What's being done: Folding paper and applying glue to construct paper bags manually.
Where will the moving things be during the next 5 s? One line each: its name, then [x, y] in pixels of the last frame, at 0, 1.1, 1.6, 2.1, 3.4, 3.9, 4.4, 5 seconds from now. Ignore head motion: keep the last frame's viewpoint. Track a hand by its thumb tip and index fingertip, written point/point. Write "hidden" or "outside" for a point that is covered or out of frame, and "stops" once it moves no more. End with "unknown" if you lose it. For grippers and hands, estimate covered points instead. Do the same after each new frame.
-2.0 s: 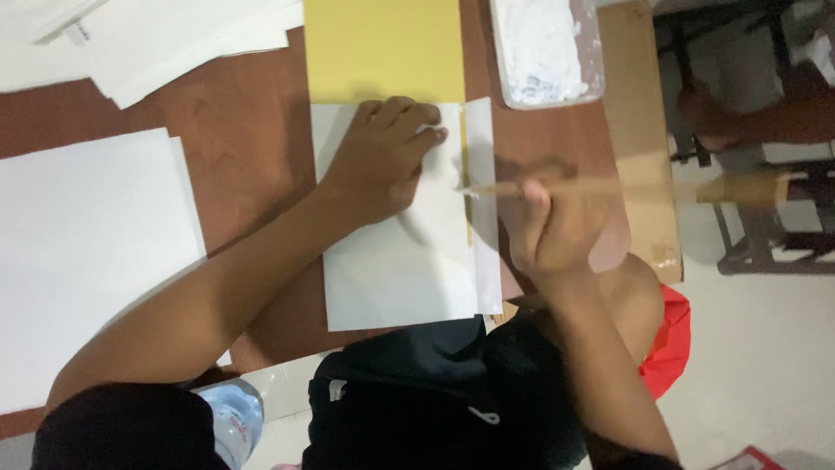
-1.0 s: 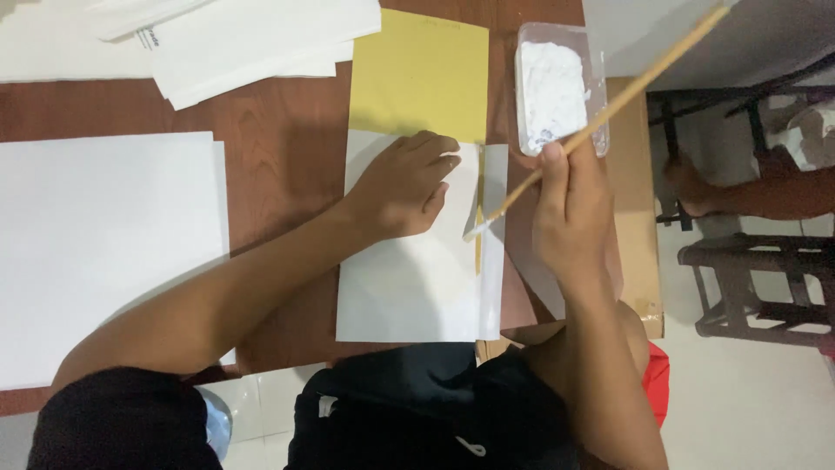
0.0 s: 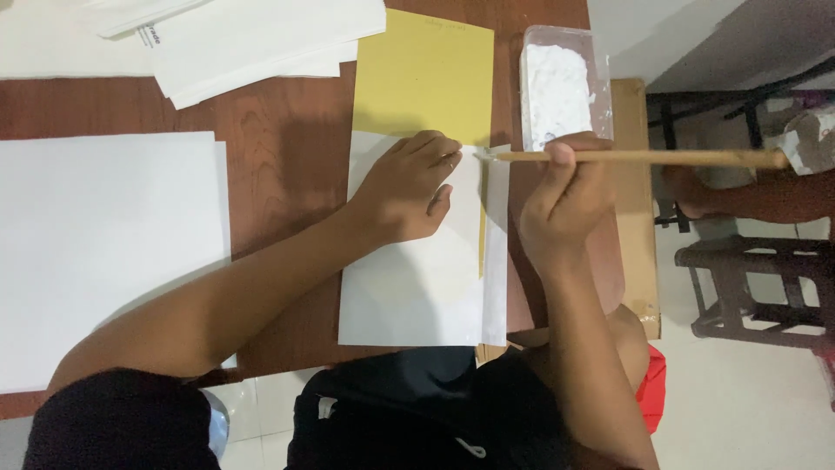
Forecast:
wooden glue brush: [633, 157] [708, 108] [708, 179] [619, 412] [636, 405] [622, 428] [744, 262] [641, 113]
left hand: [450, 190]/[455, 161] [442, 188]/[455, 162] [451, 203]/[457, 164] [471, 250]/[474, 160] [457, 304]/[473, 162] [455, 304]/[472, 163] [456, 300]/[472, 165] [458, 306]/[468, 170]
right hand: [572, 149]/[545, 159] [660, 112]/[641, 121] [684, 166]/[663, 163] [571, 375]/[560, 354] [567, 354]/[552, 351] [568, 381]/[548, 367] [723, 247]/[702, 259] [627, 93]/[633, 95]

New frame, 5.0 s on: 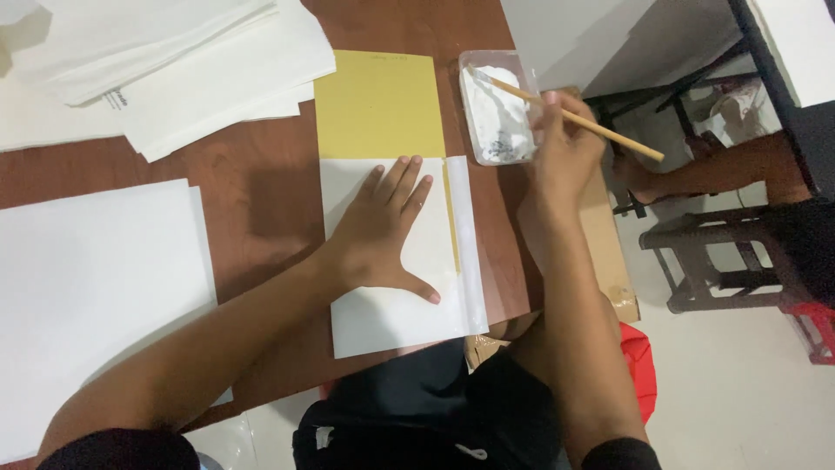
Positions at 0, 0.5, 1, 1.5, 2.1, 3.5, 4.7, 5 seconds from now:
wooden glue brush: [566, 114] [532, 147] stops
left hand: [438, 306]/[428, 183] [445, 283]/[431, 181] [440, 252]/[428, 181] [444, 240]/[430, 182] [425, 221]/[431, 186] [425, 220]/[434, 184] [424, 219]/[434, 171] [425, 218]/[442, 170]
right hand: [549, 98]/[556, 100] [637, 201]/[616, 189] [517, 307]/[510, 296] [514, 304]/[483, 285] [496, 258]/[483, 232] [488, 253]/[460, 234] [462, 227]/[442, 211] [464, 226]/[443, 214]

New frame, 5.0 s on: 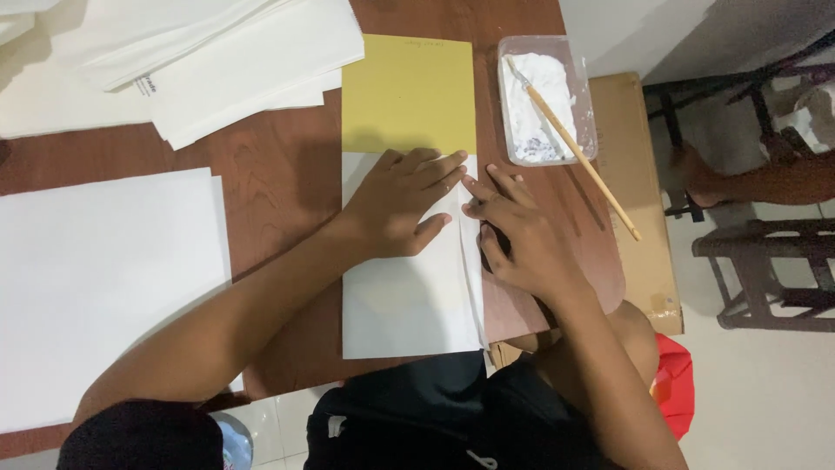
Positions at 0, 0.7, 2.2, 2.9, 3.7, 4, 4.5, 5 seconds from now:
left hand: [445, 217]/[466, 168] [442, 207]/[463, 170] [441, 202]/[466, 178] [437, 200]/[459, 177] [439, 204]/[461, 178] [439, 203]/[461, 180] [470, 239]/[461, 179] [453, 287]/[461, 174]
right hand: [485, 231]/[463, 215] [462, 255]/[465, 216] [436, 438]/[461, 333] [435, 287]/[456, 225] [433, 315]/[455, 247] [430, 356]/[456, 284] [434, 418]/[461, 341] [475, 350]/[477, 294]

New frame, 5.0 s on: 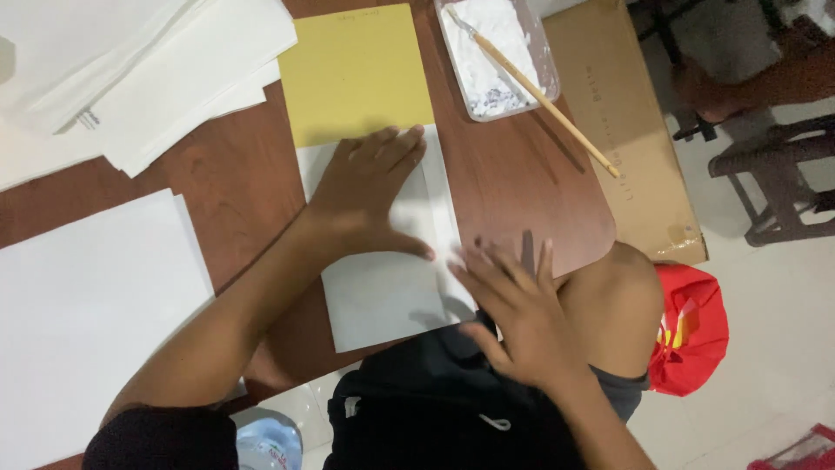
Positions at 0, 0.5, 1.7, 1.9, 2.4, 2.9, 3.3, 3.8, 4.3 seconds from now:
white paper bag in progress: [385, 235] [386, 226] [391, 226] [390, 229] [394, 240] [394, 240] [388, 241] [396, 266] [405, 271]
left hand: [432, 261]/[421, 144] [431, 261]/[422, 140] [388, 162]/[415, 148] [392, 168]/[416, 148] [423, 235]/[420, 184] [374, 344]/[380, 297] [355, 318]/[378, 280] [353, 331]/[392, 282] [349, 340]/[398, 282]
right hand: [457, 321]/[451, 265] [447, 290]/[431, 229] [453, 306]/[446, 241] [458, 352]/[456, 283] [484, 382]/[483, 350] [478, 355]/[478, 335] [446, 336]/[453, 301] [454, 352]/[461, 307] [474, 346]/[463, 312]

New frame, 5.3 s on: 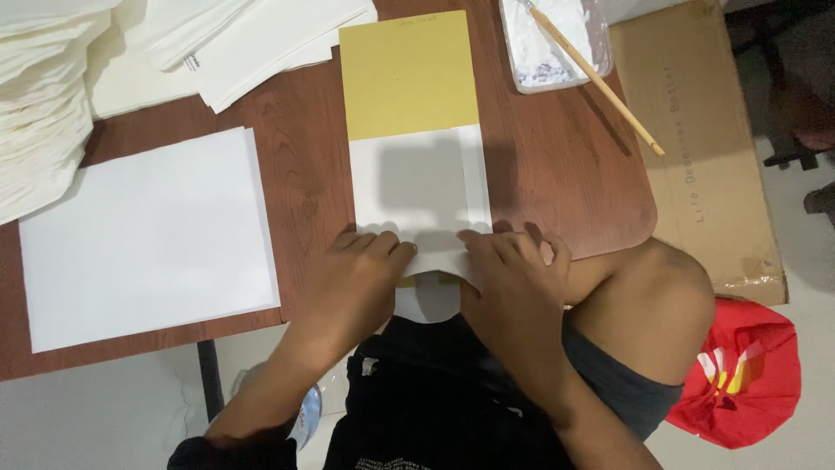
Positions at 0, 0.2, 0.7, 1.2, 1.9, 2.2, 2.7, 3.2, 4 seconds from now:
left hand: [383, 268]/[407, 253] [400, 270]/[417, 239] [419, 255]/[417, 251] [424, 244]/[414, 242] [421, 226]/[417, 232] [421, 212]/[412, 221] [416, 198]/[405, 201] [422, 203]/[413, 201] [421, 212]/[422, 207]
right hand: [470, 273]/[463, 237] [462, 271]/[463, 233] [454, 278]/[454, 242] [446, 264]/[454, 245] [444, 237]/[455, 240] [442, 227]/[459, 234] [437, 209]/[450, 219] [430, 200]/[443, 212] [453, 227]/[467, 234]

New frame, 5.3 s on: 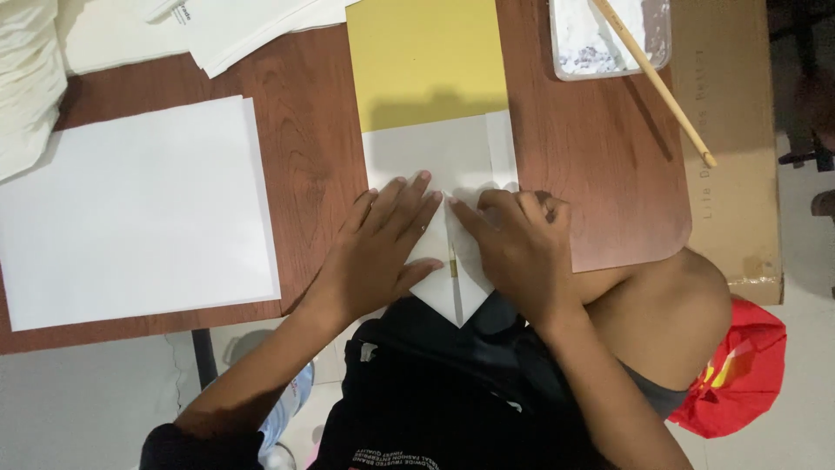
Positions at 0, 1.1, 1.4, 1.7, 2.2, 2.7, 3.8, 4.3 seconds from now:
white paper bag in progress: [444, 213] [440, 183] [439, 182] [440, 176] stops
left hand: [446, 265]/[440, 197] [439, 228]/[429, 167] [434, 226]/[429, 169] [434, 218]/[454, 164] [430, 200]/[441, 153] [427, 202]/[423, 173] [431, 185]/[425, 186] [430, 186]/[425, 186]
right hand: [486, 221]/[461, 209] [472, 211]/[472, 180] [459, 203]/[465, 180] [456, 190]/[472, 172] [472, 183]/[469, 167] [474, 191]/[461, 164] [472, 181]/[464, 174] [478, 187]/[469, 181]

